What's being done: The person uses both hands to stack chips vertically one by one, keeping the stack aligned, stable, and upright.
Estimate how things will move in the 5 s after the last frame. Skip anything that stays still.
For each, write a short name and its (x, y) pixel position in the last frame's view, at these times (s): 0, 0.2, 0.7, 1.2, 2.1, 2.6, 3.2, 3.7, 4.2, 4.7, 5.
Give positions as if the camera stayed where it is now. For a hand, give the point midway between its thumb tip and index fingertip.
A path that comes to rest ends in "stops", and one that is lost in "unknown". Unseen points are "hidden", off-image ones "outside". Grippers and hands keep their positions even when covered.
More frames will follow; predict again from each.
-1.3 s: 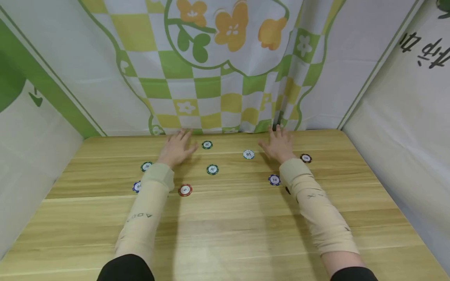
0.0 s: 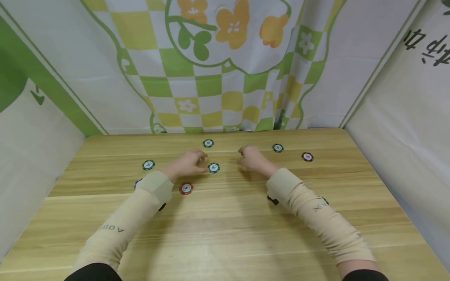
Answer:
green poker chip: (214, 168) (214, 168) (214, 168) (214, 168) (214, 169) (217, 172) (221, 180) (226, 186) (230, 192) (234, 199) (235, 201)
left hand: (203, 163) (204, 164) (204, 164) (204, 166) (206, 169) (210, 173) (213, 180) (218, 186) (223, 193) (226, 198) (228, 201)
right hand: (232, 155) (227, 158) (219, 161) (214, 165) (211, 169) (214, 173) (217, 179) (222, 185) (227, 192) (230, 198) (231, 200)

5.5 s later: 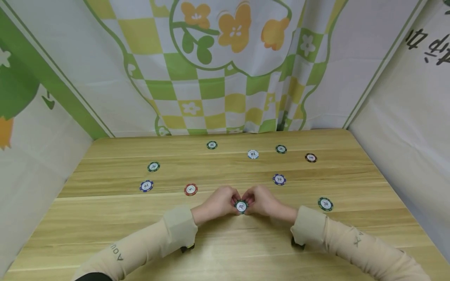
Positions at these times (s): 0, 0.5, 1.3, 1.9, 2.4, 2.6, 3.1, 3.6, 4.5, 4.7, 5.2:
red poker chip: (191, 190) (191, 190) (191, 190) (191, 190) (191, 191) (191, 191) (191, 190) (190, 193) (205, 202) (211, 203) (224, 204)
left hand: (234, 206) (234, 208) (219, 204) (200, 193) (188, 192) (187, 191) (188, 190) (188, 192) (198, 196) (203, 198) (216, 198)

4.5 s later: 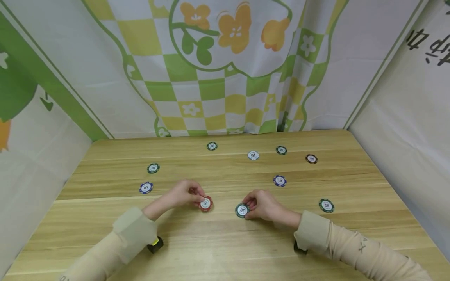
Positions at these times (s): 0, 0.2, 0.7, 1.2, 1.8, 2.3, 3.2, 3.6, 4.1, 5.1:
red poker chip: (205, 204) (211, 205) (225, 206) (232, 208) (238, 208) (240, 209) stops
left hand: (198, 198) (203, 199) (216, 200) (224, 203) (229, 203) (231, 204) (232, 204) (232, 205) (233, 205) (211, 196)

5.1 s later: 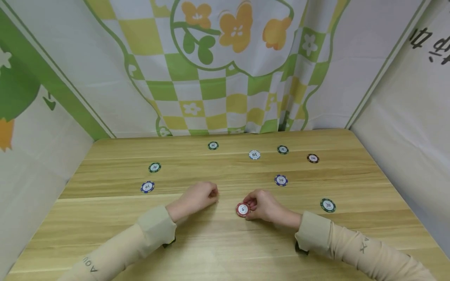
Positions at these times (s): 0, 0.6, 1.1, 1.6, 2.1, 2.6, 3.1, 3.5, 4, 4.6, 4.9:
blue poker chip: (148, 187) (148, 187) (148, 187) (149, 187) (149, 186) (151, 189) (156, 190) (156, 191) (163, 192) (182, 196) (190, 199)
left hand: (212, 196) (190, 184) (169, 181) (156, 182) (149, 186) (151, 187) (155, 188) (155, 187) (160, 188) (179, 194) (188, 198)

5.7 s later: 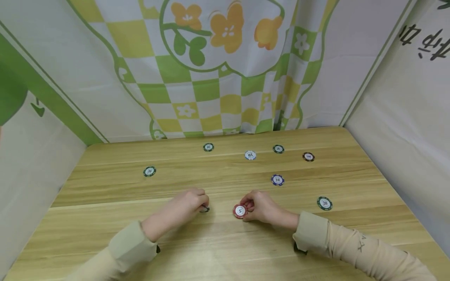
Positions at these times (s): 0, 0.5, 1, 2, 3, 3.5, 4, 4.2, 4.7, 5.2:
blue poker chip: (204, 209) (210, 211) (221, 214) (233, 210) (238, 211) stops
left hand: (201, 206) (208, 208) (216, 207) (224, 205) (228, 206) (229, 206) (230, 206) (231, 205) (226, 199) (203, 180)

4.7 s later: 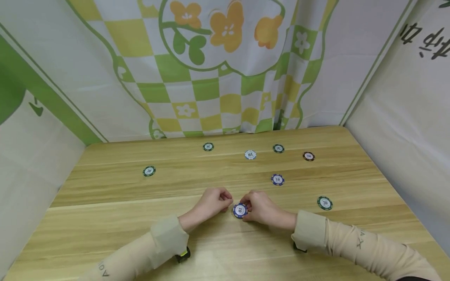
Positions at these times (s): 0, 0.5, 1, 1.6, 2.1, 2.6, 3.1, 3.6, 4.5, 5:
green poker chip: (149, 171) (149, 171) (149, 171) hidden hidden (151, 171) (152, 170) (154, 171) (168, 175) (182, 181)
left hand: (226, 199) (202, 180) (183, 172) (165, 165) (156, 164) (149, 169) (149, 170) (151, 169) (165, 174) (179, 179)

